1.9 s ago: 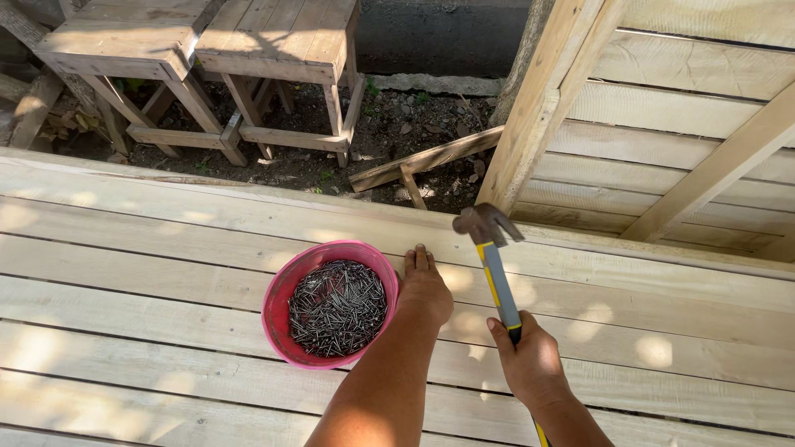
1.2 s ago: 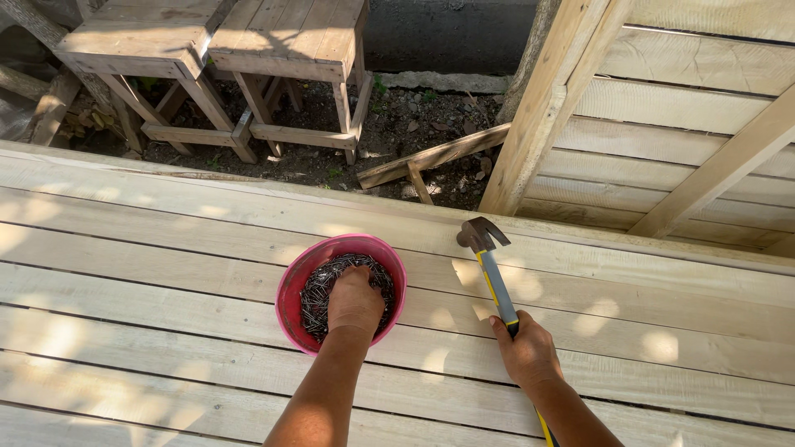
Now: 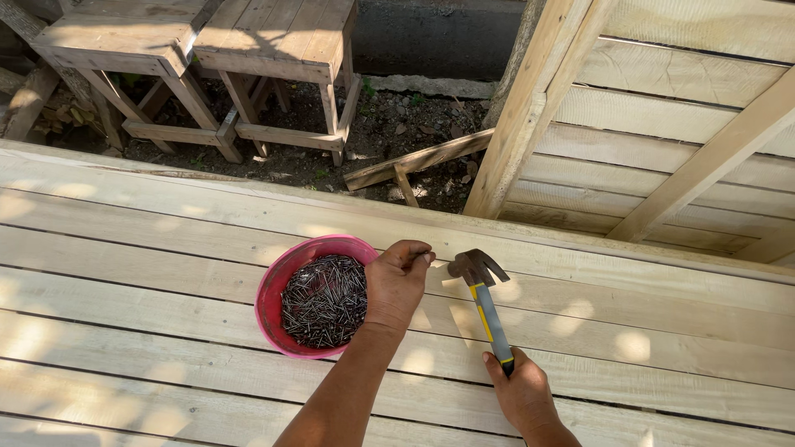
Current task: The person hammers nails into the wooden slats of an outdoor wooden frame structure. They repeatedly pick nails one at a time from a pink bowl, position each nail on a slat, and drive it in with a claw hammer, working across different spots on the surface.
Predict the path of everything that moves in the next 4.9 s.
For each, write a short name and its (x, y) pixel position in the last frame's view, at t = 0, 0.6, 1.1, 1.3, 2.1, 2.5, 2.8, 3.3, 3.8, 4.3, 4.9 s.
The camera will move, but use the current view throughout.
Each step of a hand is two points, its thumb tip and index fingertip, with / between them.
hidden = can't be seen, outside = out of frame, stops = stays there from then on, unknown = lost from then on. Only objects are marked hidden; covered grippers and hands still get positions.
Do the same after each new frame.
claw hammer with grey and yellow handle: (498, 340) (501, 344) (499, 343) (498, 344) (498, 345) (504, 348) (498, 351) (501, 353) (493, 343) (512, 364) (511, 367)
small steel nail: (437, 260) (440, 272) (442, 275) (445, 274) hidden hidden hidden (439, 277) stops
left hand: (428, 257)/(429, 252) (439, 273)/(438, 271) (443, 271)/(444, 269) (445, 273)/(445, 271) (443, 276)/(443, 274) (443, 276)/(443, 275) (440, 275)/(441, 274) (427, 304)/(436, 282) (364, 281)/(366, 266) (366, 292)/(348, 251) (346, 289)/(348, 284)
right hand: (485, 356)/(497, 373) (487, 357)/(499, 372) (486, 358)/(499, 379) (486, 359)/(499, 378) (484, 360)/(497, 382) (488, 360)/(501, 380) (485, 363)/(501, 383) (489, 368)/(510, 384) (474, 356)/(492, 377) (493, 377)/(508, 397) (494, 379)/(506, 406)

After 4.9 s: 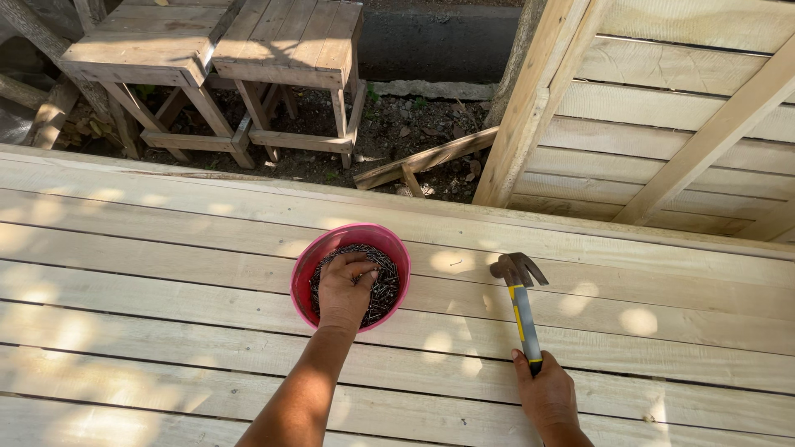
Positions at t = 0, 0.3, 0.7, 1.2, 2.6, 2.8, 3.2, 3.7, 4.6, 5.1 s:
claw hammer with grey and yellow handle: (529, 340) (531, 341) (529, 341) (517, 376) (515, 377) (515, 378) (514, 378) (511, 377) (511, 366) (529, 377)
small steel nail: (373, 274) (372, 276) (363, 267) (455, 284) (458, 294) (459, 295) (458, 296) (452, 298) stops
left hand: (374, 273)/(376, 268) (373, 278)/(374, 266) (363, 268)/(365, 264) (460, 285)/(461, 283) (460, 295)/(461, 294) (460, 295)/(462, 293) (457, 296)/(460, 294) (434, 310)/(440, 305) (370, 305)/(367, 286) (363, 294)/(364, 291)
right hand: (514, 351)/(526, 377) (514, 351)/(527, 374) (515, 351)/(528, 373) (505, 389)/(520, 403) (504, 393)/(518, 409) (504, 392)/(518, 408) (502, 392)/(514, 409) (495, 387)/(510, 406) (496, 385)/(504, 407) (513, 390)/(529, 411)

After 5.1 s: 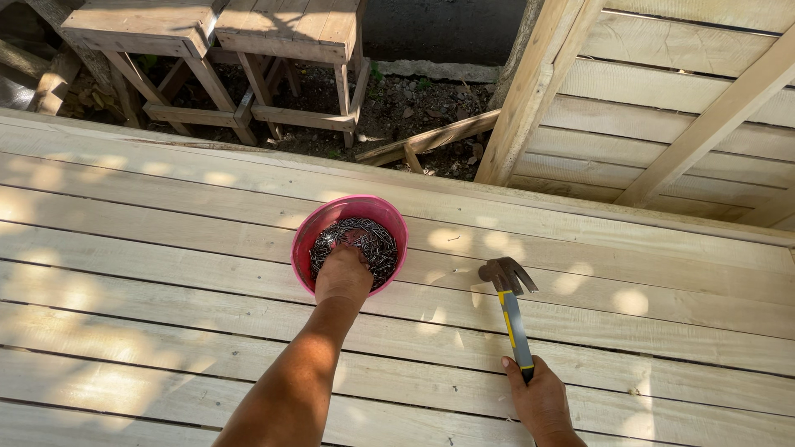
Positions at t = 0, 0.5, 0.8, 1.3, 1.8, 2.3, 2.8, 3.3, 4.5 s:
claw hammer with grey and yellow handle: (520, 348) (521, 346) (521, 347) (521, 346) (519, 346) (522, 355) (517, 368) (515, 375) (510, 385)
small steel nail: hidden hidden (375, 258) (359, 257) (437, 262) (456, 302) (455, 299) (458, 304) hidden
left hand: (361, 263)/(362, 261) (363, 275)/(362, 258) (373, 259)/(373, 252) (361, 262)/(365, 236) (434, 264)/(436, 259) (455, 304)/(455, 302) (455, 299)/(452, 297) (454, 306)/(455, 303) (413, 290)/(422, 285)
right hand: (504, 359)/(518, 380) (505, 358)/(519, 382) (505, 359)/(518, 384) (505, 358)/(520, 383) (508, 365)/(520, 379) (510, 371)/(525, 390) (506, 379)/(523, 398) (504, 387)/(520, 393) (502, 404)/(519, 419)

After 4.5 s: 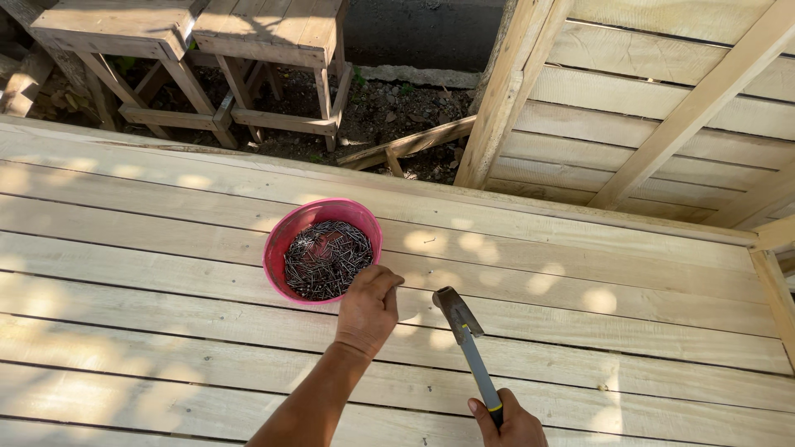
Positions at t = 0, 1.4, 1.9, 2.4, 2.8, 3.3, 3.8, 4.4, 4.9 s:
claw hammer with grey and yellow handle: (483, 384) (494, 370) (500, 368) (500, 369) (500, 368) (495, 387) (499, 409) (495, 432) (503, 417)
small steel nail: hidden hidden (340, 261) (346, 266) (340, 262) (414, 324) (421, 331) (432, 343) (434, 343)
left hand: (385, 291)/(394, 286) (332, 264)/(338, 253) (340, 261)/(342, 255) (341, 260)/(342, 257) (337, 259)/(337, 255) (411, 327)/(410, 321) (418, 331)/(421, 334) (428, 342)/(431, 340) (431, 348)/(431, 348)
right hand: (475, 402)/(492, 416) (480, 380)/(493, 399) (488, 381)/(503, 399) (487, 382)/(503, 403) (488, 381)/(503, 401) (483, 402)/(498, 419) (484, 428)/(499, 429) outside/(497, 444) (498, 436)/(512, 432)

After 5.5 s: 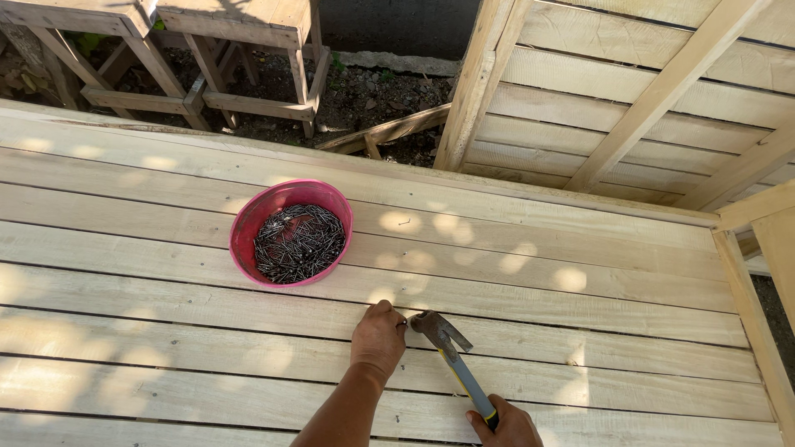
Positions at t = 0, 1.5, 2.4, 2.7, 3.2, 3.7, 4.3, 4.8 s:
claw hammer with grey and yellow handle: (477, 395) (472, 399) (464, 388) (472, 389) (460, 391) (462, 388) (471, 359) (462, 359)
left hand: (402, 326)/(401, 326) (375, 324)/(382, 313) (371, 362)/(368, 340) (369, 367)/(367, 345) (370, 362)/(368, 339) (373, 357)/(375, 321) (368, 361)/(377, 319) (409, 419)/(412, 371)
right hand: (469, 411)/(482, 416) (456, 416)/(473, 405) (452, 412)/(470, 404) (455, 407)/(471, 399) (445, 415)/(465, 406) (450, 415)/(467, 409) (474, 402)/(493, 381) (507, 446)/(532, 411)

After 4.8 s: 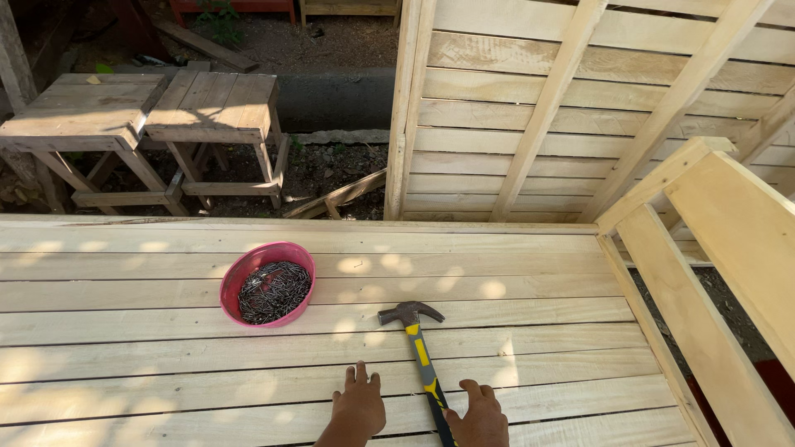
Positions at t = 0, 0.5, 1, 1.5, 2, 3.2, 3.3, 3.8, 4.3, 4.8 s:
claw hammer with grey and yellow handle: (427, 374) (427, 374) (427, 374) (427, 374) (426, 374) (508, 343) (509, 341) (508, 344) (514, 342) (518, 343)
pink bowl of nails: (268, 284) (268, 284) (268, 284) (268, 285) (267, 286) (411, 253) (406, 250) stops
left hand: (371, 408)/(372, 374) (399, 446)/(409, 388) (369, 407)/(374, 359) (307, 322)/(294, 288) (311, 302)/(307, 301) (436, 281)/(429, 276) (442, 276)/(427, 271) (420, 264)/(421, 256) (423, 251)/(424, 249) (424, 251)/(425, 252)
right hand: (448, 417)/(465, 388) outside/(521, 432) (487, 444)/(510, 408) (429, 386)/(445, 358) (422, 372)/(434, 364) (499, 318)/(506, 325) stops

